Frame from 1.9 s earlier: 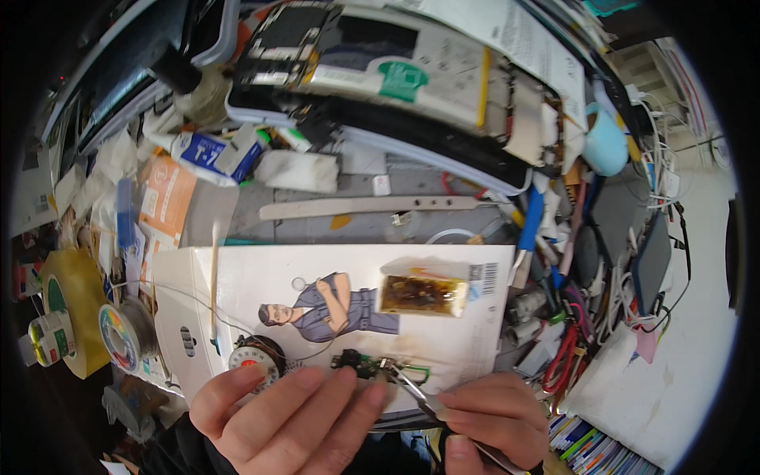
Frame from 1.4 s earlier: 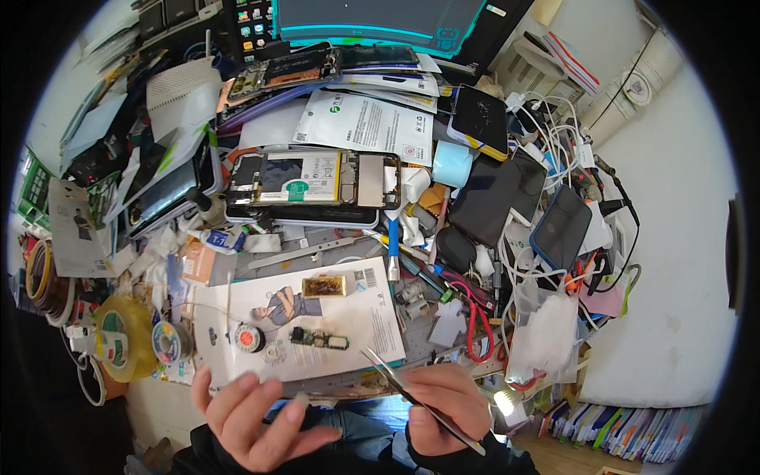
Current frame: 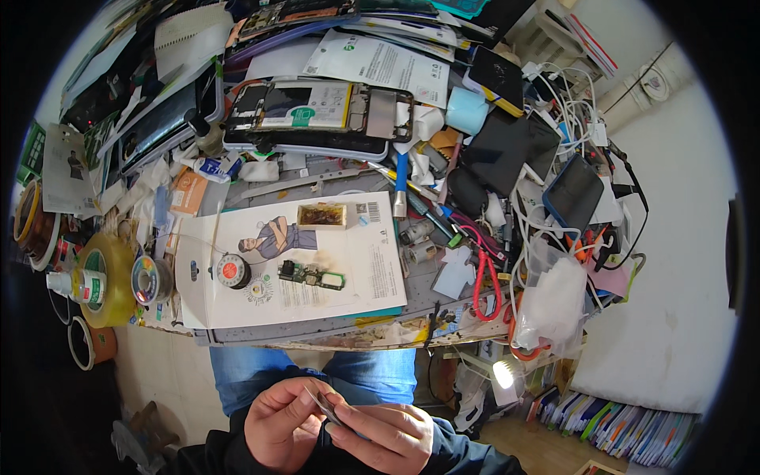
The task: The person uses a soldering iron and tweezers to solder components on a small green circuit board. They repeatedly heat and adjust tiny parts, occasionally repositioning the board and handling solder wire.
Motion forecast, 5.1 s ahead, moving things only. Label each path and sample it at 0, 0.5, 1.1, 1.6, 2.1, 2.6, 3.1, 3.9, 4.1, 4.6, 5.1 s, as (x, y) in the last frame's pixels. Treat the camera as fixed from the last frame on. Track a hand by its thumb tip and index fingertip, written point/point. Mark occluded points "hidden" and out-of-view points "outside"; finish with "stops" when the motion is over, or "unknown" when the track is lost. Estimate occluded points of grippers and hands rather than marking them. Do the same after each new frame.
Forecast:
metal tweezers: (337, 420) (350, 424) (350, 421) (378, 424) (363, 423) (348, 423) (263, 428) (223, 415) (226, 416) (228, 423) (226, 433)
left hand: (301, 394)/(320, 397) (317, 403)/(335, 389) (298, 381)/(340, 381) (321, 398)/(345, 387) (311, 384)/(346, 383) (308, 434)/(302, 414) (298, 405)/(296, 399) (245, 415)/(250, 397) (241, 415)/(247, 402) (245, 416)/(255, 408) (249, 425)/(259, 411)
right hand: (348, 435)/(335, 425) (347, 435)/(341, 427) (342, 437)/(340, 420) (390, 435)/(372, 400) (362, 438)/(356, 407) (347, 442)/(342, 423) (388, 377)/(377, 343) (420, 271)/(431, 262) (425, 271)/(434, 265) (418, 268)/(433, 262) (415, 262)/(425, 264)

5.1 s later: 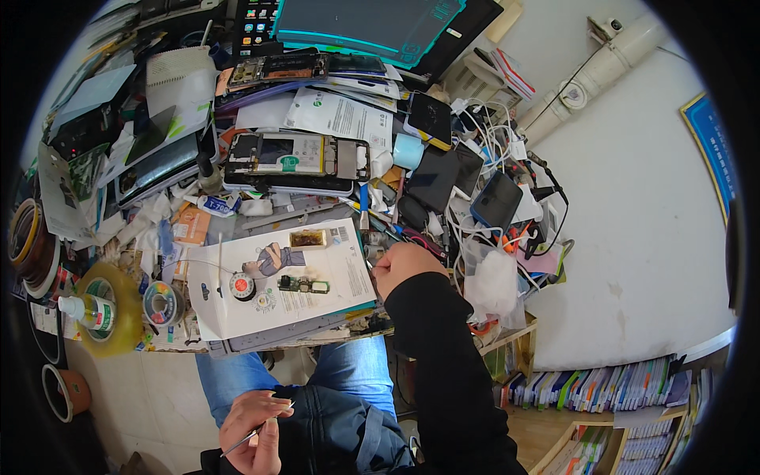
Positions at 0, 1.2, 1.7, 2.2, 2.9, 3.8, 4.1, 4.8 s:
metal tweezers: (252, 435) (278, 391) (299, 404) (308, 381) hidden hidden hidden hidden
small thin metal blade: hidden (333, 377) hidden hidden (316, 291) (324, 306) stops
left hand: (271, 421)/(277, 407) (331, 388)/(325, 365) (340, 398)/(332, 373) (307, 343)/(303, 311) (299, 328)/(305, 298) stops
right hand: (377, 273)/(385, 273) (344, 381)/(338, 369) (362, 373)/(367, 347) (378, 301)/(375, 294) (327, 296)/(320, 279) (340, 311)/(332, 294) stops

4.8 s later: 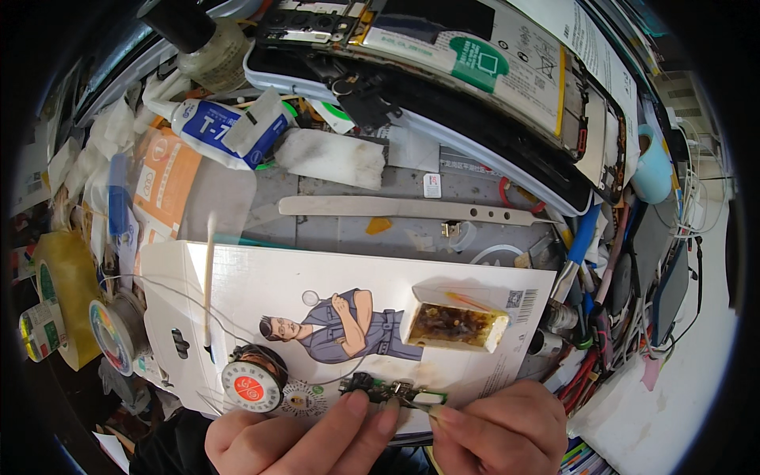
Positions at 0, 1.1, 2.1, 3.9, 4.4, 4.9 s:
metal tweezers: hidden hidden hidden (212, 405) (221, 458) outside
small green circuit board: (393, 391) (394, 392) (393, 392) (388, 358) stops
left hand: (356, 415)/(389, 414) (351, 417)/(389, 413) (351, 416)/(390, 411) (347, 422)/(364, 433) (302, 451)/(318, 459) outside/(269, 470)
right hand: (436, 408)/(442, 418) (436, 407)/(441, 410) (441, 405)/(442, 409) (437, 404)/(442, 405) (531, 379)/(540, 378) (553, 370)/(569, 367)

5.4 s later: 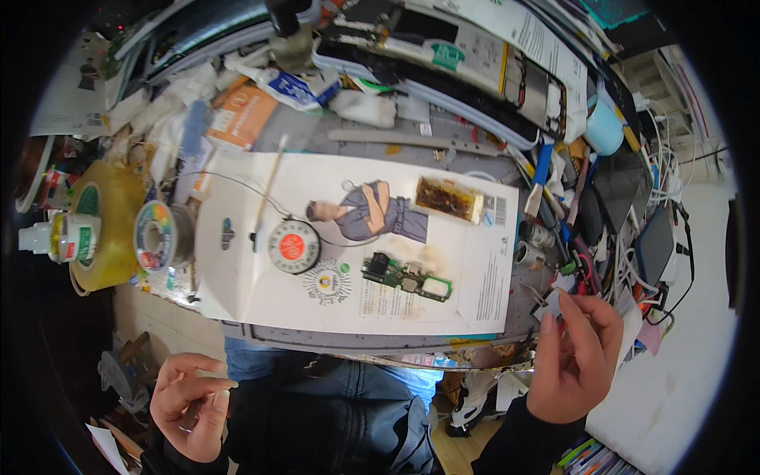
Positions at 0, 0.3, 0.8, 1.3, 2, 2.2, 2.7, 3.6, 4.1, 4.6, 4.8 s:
metal tweezers: (188, 425) (175, 393) (197, 367) (195, 408) (218, 409) (231, 413) (227, 402) (227, 411) (225, 392) (224, 374) (224, 367)
small copper wire spool with red and white label: (293, 246) (293, 246) (313, 275) (258, 386) (260, 399) (264, 426) (270, 414) (250, 417) hidden hidden hidden
left hand: (226, 396)/(226, 387) (219, 355)/(199, 301) (242, 378)/(225, 296) (234, 412)/(241, 378) (267, 441)/(253, 410) (280, 464)/(265, 392) (286, 446)/(271, 377) (256, 439)/(262, 397) (241, 424)/(254, 422) (245, 420)/(260, 404) (259, 408)/(271, 369)
right hand: (545, 321)/(560, 293) (354, 330)/(365, 230) (276, 341)/(238, 260) (263, 426)/(231, 391) (282, 439)/(264, 413) (290, 471)/(267, 449) (300, 443)/(289, 429) (283, 443)/(263, 425) (270, 450)/(248, 424) (264, 445)/(240, 417) (268, 432)/(252, 413)

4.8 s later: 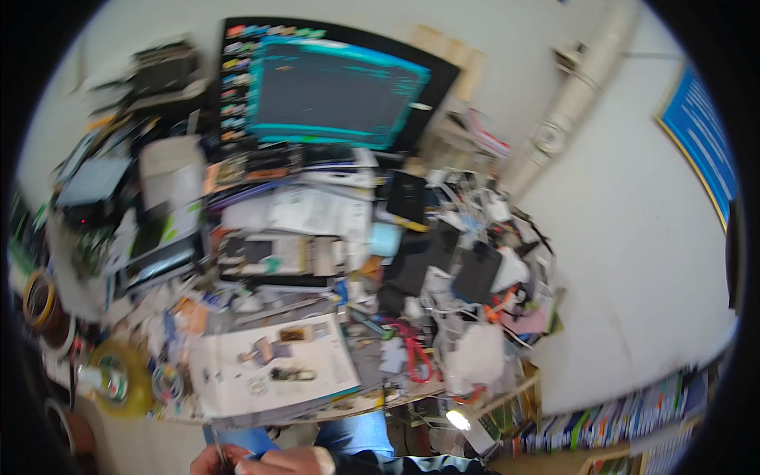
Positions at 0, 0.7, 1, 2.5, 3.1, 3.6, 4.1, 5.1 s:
metal tweezers: (221, 451) (229, 469) (207, 455) (179, 458) outside (370, 450) (357, 378) (342, 378)
small copper wire spool with red and white label: hidden outside (225, 465) (196, 354) (181, 318) stops
left hand: (249, 471)/(248, 448) outside (236, 472)/(232, 455) (188, 459)/(199, 447) outside/(258, 474) (323, 465)/(319, 442) (275, 402)/(275, 374) (286, 413)/(281, 385)
right hand: outside/(243, 466) outside outside/(220, 457) (210, 372)/(192, 342) (257, 448)/(231, 401) (332, 458)/(326, 450) (352, 393)/(352, 369) (343, 394)/(337, 376)

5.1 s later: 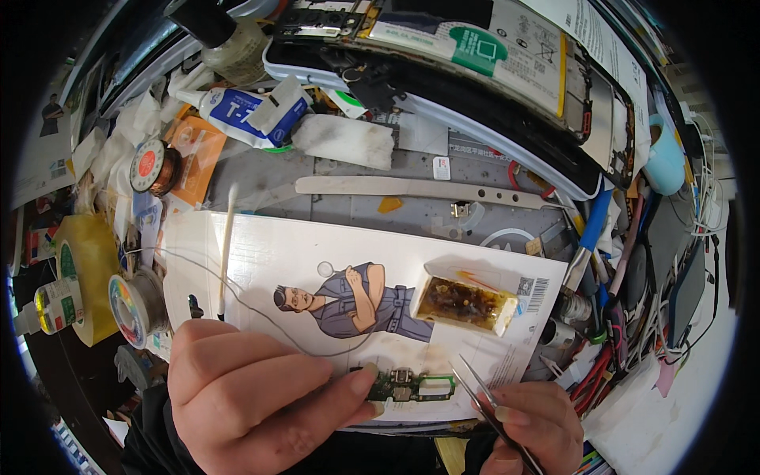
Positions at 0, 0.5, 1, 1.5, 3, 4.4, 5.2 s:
metal tweezers: (501, 425) (499, 423) (534, 411) (513, 398) (520, 400) stops
right hand: (483, 462)/(495, 413) (483, 461)/(497, 411) (481, 465)/(495, 419) (447, 399)/(453, 408) (448, 399)/(456, 407) stops

